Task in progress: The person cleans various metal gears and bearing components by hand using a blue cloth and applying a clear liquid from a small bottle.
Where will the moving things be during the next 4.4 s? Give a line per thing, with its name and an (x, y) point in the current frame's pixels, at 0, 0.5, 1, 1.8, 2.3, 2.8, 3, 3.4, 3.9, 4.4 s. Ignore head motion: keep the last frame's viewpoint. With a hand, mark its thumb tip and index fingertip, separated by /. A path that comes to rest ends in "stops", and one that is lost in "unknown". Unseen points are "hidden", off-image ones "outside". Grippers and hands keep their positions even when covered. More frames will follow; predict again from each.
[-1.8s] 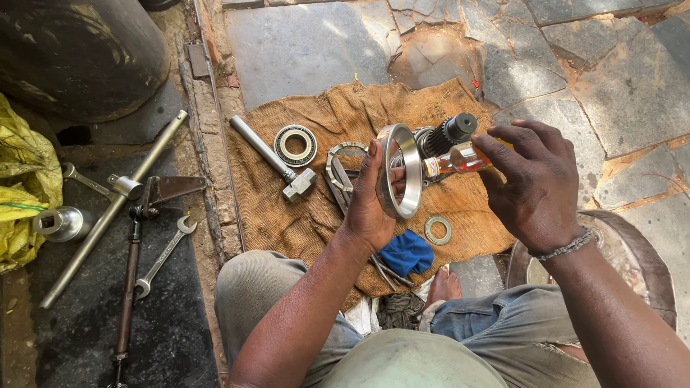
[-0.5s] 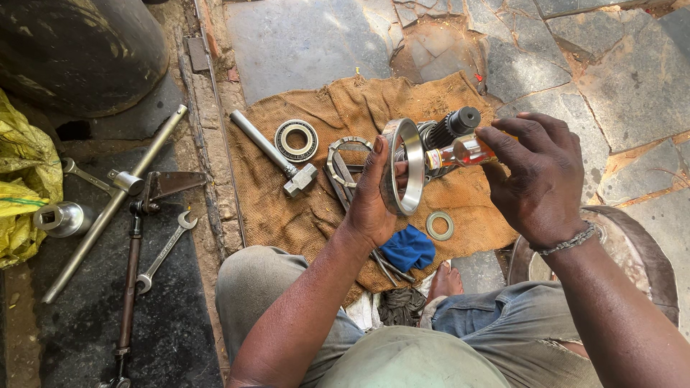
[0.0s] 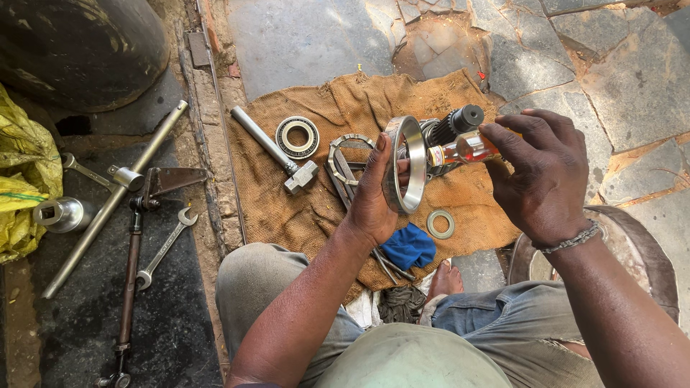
large shiny steel bearing race ring: (404, 165) (402, 164) (407, 165) (434, 179) (445, 186) (451, 185) (452, 188) (452, 188) (447, 180) (432, 173)
small clear bottle of amber oil: (468, 148) (466, 151) (467, 151) (485, 150) (491, 147) (496, 151) (499, 155) (500, 163) (501, 163) (502, 155)
left hand: (378, 145)/(422, 164) (386, 148)/(412, 138) (409, 170)/(404, 117) (469, 239)/(408, 129) (482, 246)/(434, 147) (480, 247)/(441, 155) (482, 244)/(448, 168) (481, 240)/(447, 172) (482, 240)/(434, 150) (401, 162)/(426, 133)
right hand: (488, 163)/(485, 129) (485, 167)/(481, 133) (486, 168)/(482, 133) (503, 166)/(506, 129) (509, 160)/(509, 126) (512, 164)/(512, 129) (515, 168)/(515, 132) (518, 178)/(516, 140) (520, 178)/(518, 141) (521, 171)/(523, 134)

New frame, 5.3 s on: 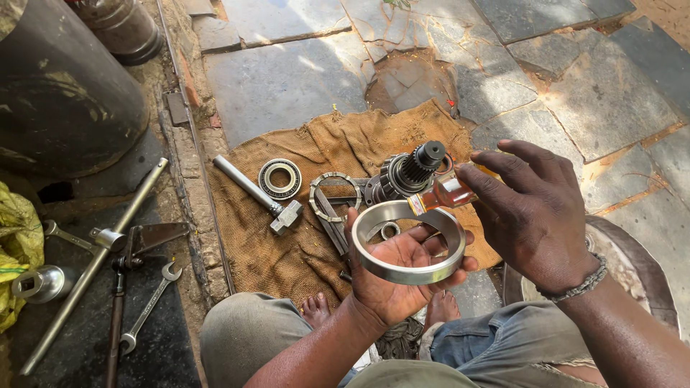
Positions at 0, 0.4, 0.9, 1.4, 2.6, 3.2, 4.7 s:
large shiny steel bearing race ring: (408, 242) (411, 246) (414, 250) (366, 222) (363, 216) (360, 204) (379, 226)
small clear bottle of amber oil: (451, 190) (445, 190) (425, 192) (434, 260) (431, 241) (392, 258) (409, 256)
left hand: (343, 213)/(454, 221) (345, 209)/(458, 224) (350, 205)/(457, 231) (297, 224)/(378, 182) (351, 227)/(359, 169) (321, 189)/(362, 173) (356, 234)/(382, 178)
right hand: (475, 201)/(463, 170) (469, 199)/(453, 172) (445, 208)/(427, 168) (437, 287)/(439, 233) (422, 257)/(436, 232) (388, 260)/(395, 247) (372, 324)/(356, 258)

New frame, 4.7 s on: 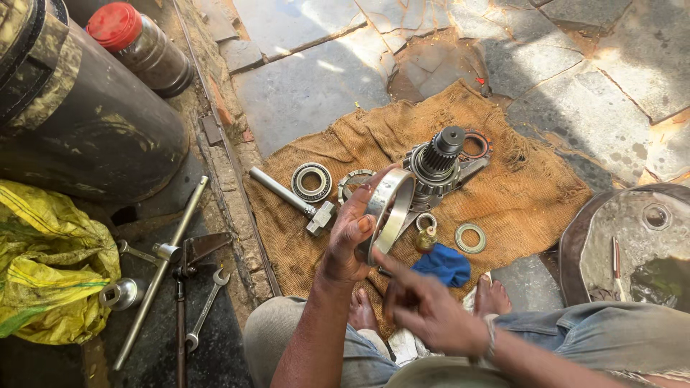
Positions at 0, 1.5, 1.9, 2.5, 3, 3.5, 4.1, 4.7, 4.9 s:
large shiny steel bearing race ring: (389, 213) (396, 224) (395, 222) (370, 217) (384, 214) (420, 230) (426, 235) stops
small clear bottle of amber oil: (426, 239) hidden hidden (424, 237) (444, 213) (459, 196) (462, 197) (465, 199) (467, 200)
left hand: (364, 223)/(391, 167) (350, 189)/(410, 193) (360, 196)/(390, 187) (333, 196)/(365, 190) (346, 192)/(381, 187) (366, 193)/(433, 195) (371, 196)/(447, 205) (376, 195)/(445, 205) (377, 195)/(442, 204)
right hand: (395, 306)/(375, 245) (444, 209)/(406, 185) (452, 230)/(430, 202) (418, 244)/(434, 226) (438, 221)/(450, 216) (478, 211)/(471, 182) (484, 213)/(463, 188) stops

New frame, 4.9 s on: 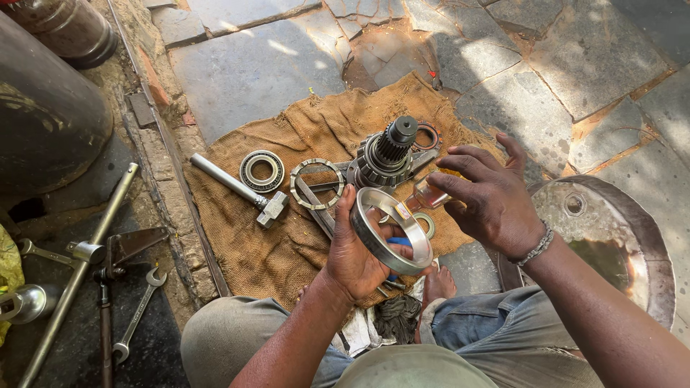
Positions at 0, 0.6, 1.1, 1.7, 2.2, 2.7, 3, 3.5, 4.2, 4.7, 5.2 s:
large shiny steel bearing race ring: (391, 231) (387, 232) (384, 230) (381, 225) (386, 229) (387, 233) (382, 233) (369, 234) (373, 232) (373, 230) (380, 212)
small clear bottle of amber oil: (430, 194) (430, 203) (427, 208) (426, 214) (427, 213) (422, 201) (427, 199) (399, 225) (392, 213) hidden hidden
left hand: (339, 189)/(405, 199) (343, 189)/(387, 209) (350, 193)/(386, 198) (363, 199)/(381, 189) (347, 188)/(394, 202) (343, 191)/(405, 205) (338, 192)/(396, 207) (337, 200)/(372, 212) (346, 199)/(377, 210) (352, 200)/(387, 206) (360, 233)/(382, 190)
right hand: (449, 209)/(431, 184) (449, 217)/(431, 192) (444, 221)/(428, 193) (445, 229)/(429, 202) (442, 226)/(430, 202) (432, 214)/(425, 188) (423, 215)/(433, 192) (388, 234)/(398, 225) (426, 214)/(433, 201) (372, 269)/(380, 257) (392, 218)/(379, 215)

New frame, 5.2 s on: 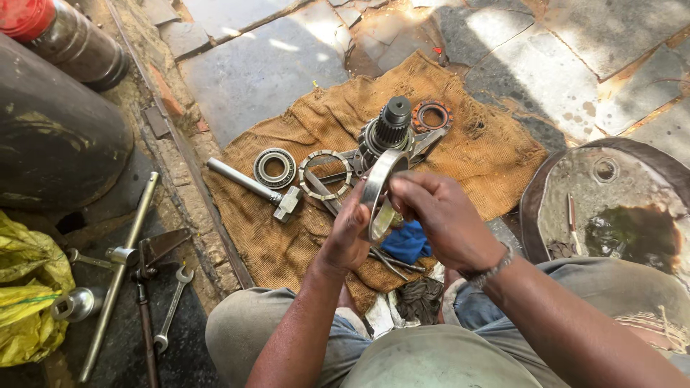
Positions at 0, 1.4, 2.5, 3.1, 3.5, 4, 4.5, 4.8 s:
large shiny steel bearing race ring: (385, 192) (375, 198) (384, 209) (387, 207) (386, 212) (384, 210) stops
left hand: (364, 212)/(387, 171) (350, 186)/(381, 173) (370, 200)/(382, 175) (374, 195)/(392, 182) (365, 196)/(392, 192) (367, 193)/(392, 191) (359, 195)/(382, 184) (364, 195)/(385, 197)
right hand: (396, 196)/(385, 195) (412, 232)/(386, 202) (396, 228)/(405, 206) (402, 274)/(390, 231) (424, 206)/(395, 189) (425, 221)/(394, 194) (419, 231)/(393, 200) (407, 274)/(382, 231)

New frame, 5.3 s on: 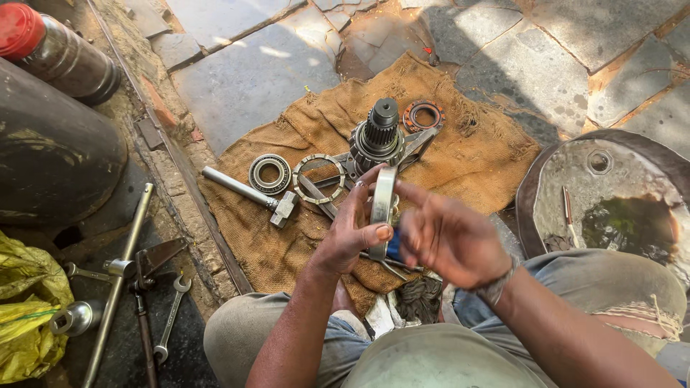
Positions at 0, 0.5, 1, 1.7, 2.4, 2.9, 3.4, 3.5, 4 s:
large shiny steel bearing race ring: (383, 211) (367, 206) (360, 178) (385, 134) (379, 147) (381, 150) (377, 139) stops
left hand: (381, 231)/(383, 168) (336, 197)/(373, 175) (355, 177)/(342, 157) (346, 136)/(348, 117) (353, 156)/(345, 134) (353, 155)/(332, 142) (354, 152)/(339, 147) (353, 151)/(337, 146) (353, 150)/(334, 143)
right hand: (426, 213)/(385, 196) (406, 225)/(386, 185) (368, 217)/(373, 176) (413, 146)/(416, 115) (406, 154)/(407, 136) (406, 152)/(415, 136) (406, 115)/(406, 103) (402, 121)/(401, 107) (408, 131)/(412, 120)

